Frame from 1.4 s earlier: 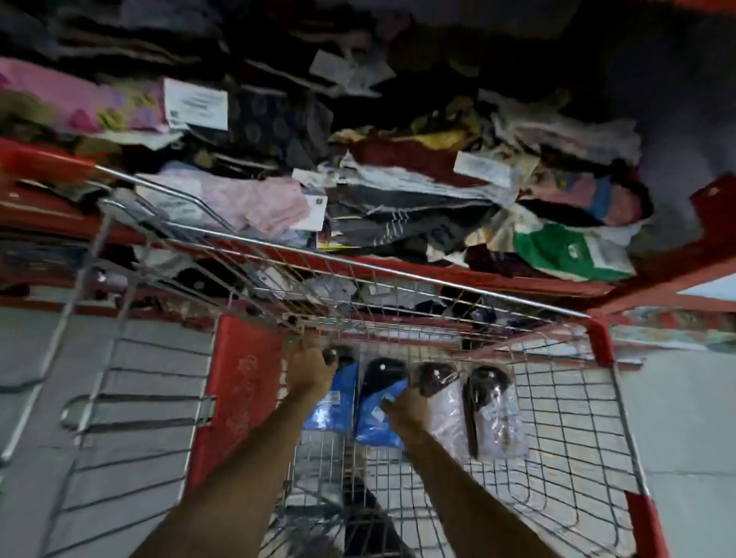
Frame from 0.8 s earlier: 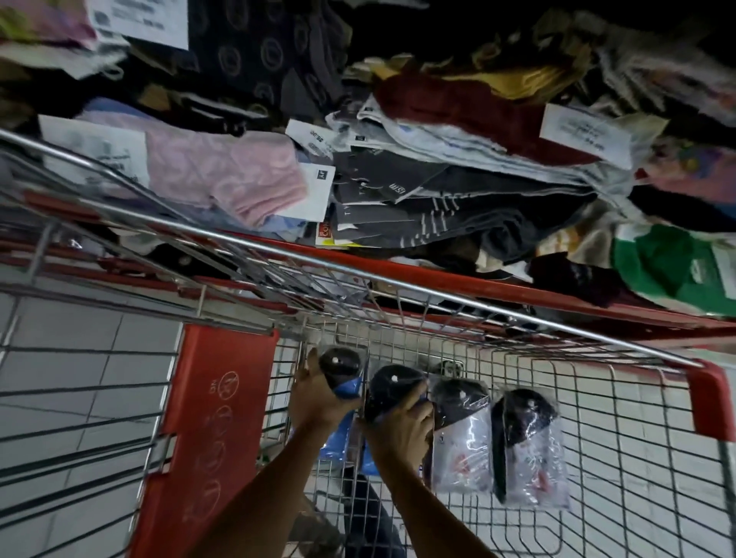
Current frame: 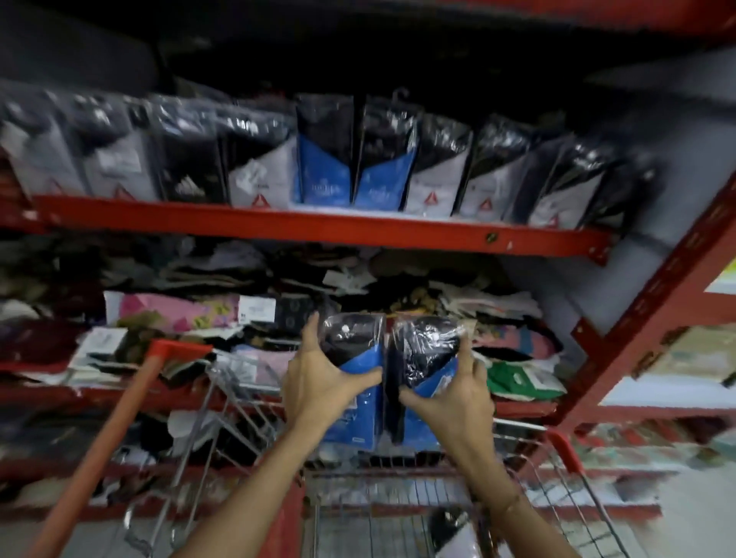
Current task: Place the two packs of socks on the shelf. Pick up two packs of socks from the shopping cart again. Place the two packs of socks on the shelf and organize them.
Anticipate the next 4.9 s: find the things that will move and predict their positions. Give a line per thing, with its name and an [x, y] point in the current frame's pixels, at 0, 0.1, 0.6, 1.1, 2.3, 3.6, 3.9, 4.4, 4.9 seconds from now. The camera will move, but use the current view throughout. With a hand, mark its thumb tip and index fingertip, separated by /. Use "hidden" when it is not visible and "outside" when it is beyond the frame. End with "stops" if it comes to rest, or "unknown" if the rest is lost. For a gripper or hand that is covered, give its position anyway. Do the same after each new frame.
blue and black sock pack: [352, 380] [354, 329] [349, 130] [333, 161] hidden [333, 167] stops
blue and black sock pack: [428, 382] [434, 331] [426, 132] [391, 168] hidden [393, 171] stops
grey and black Reebok sock pack: [455, 537] [455, 537] [455, 537] [455, 537] [455, 537] [455, 404] [475, 253] [487, 137] [471, 172]
grey and black Reebok sock pack: [512, 557] [512, 557] [512, 557] [512, 557] [512, 557] [520, 418] [562, 257] [565, 139] [520, 176]
left hand: [386, 368]/[317, 308] [392, 317]/[315, 243] [381, 133]/[321, 65] [361, 171]/[310, 119] [451, 473]/[432, 453] [477, 396]/[425, 338] [499, 243]/[449, 180] [515, 137]/[481, 79] [494, 177]/[461, 119]
right hand: [397, 390]/[467, 331] [403, 340]/[480, 278] [393, 144]/[482, 90] [365, 180]/[430, 144] [500, 498]/[507, 484] [504, 420]/[527, 352] [533, 258]/[588, 189] [521, 151]/[581, 94] [490, 197]/[536, 146]

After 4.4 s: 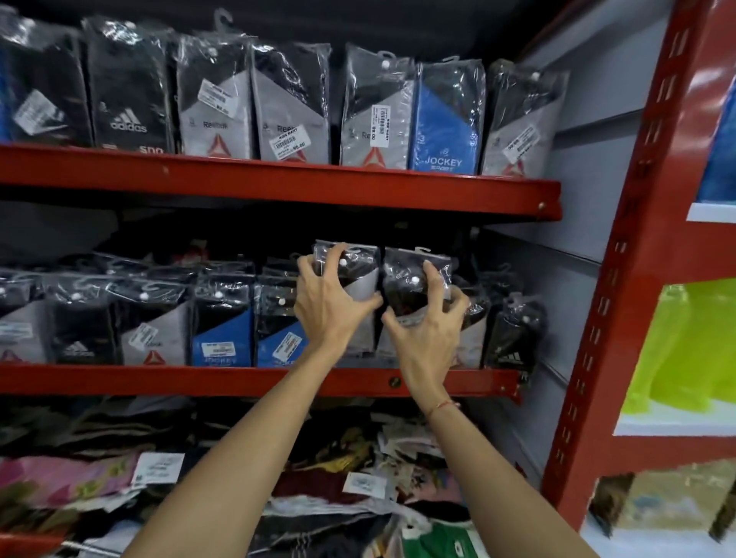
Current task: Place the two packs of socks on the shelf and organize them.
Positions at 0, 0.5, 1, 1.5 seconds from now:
grey and black Reebok sock pack: [348, 299] [353, 323] stops
grey and black Reebok sock pack: [414, 301] [402, 324] stops
left hand: [381, 295]/[344, 249] [381, 324]/[343, 276] [351, 342]/[355, 282] [229, 335]/[223, 282]
right hand: [387, 307]/[426, 262] [382, 342]/[416, 295] [387, 344]/[409, 276] [282, 338]/[293, 289]

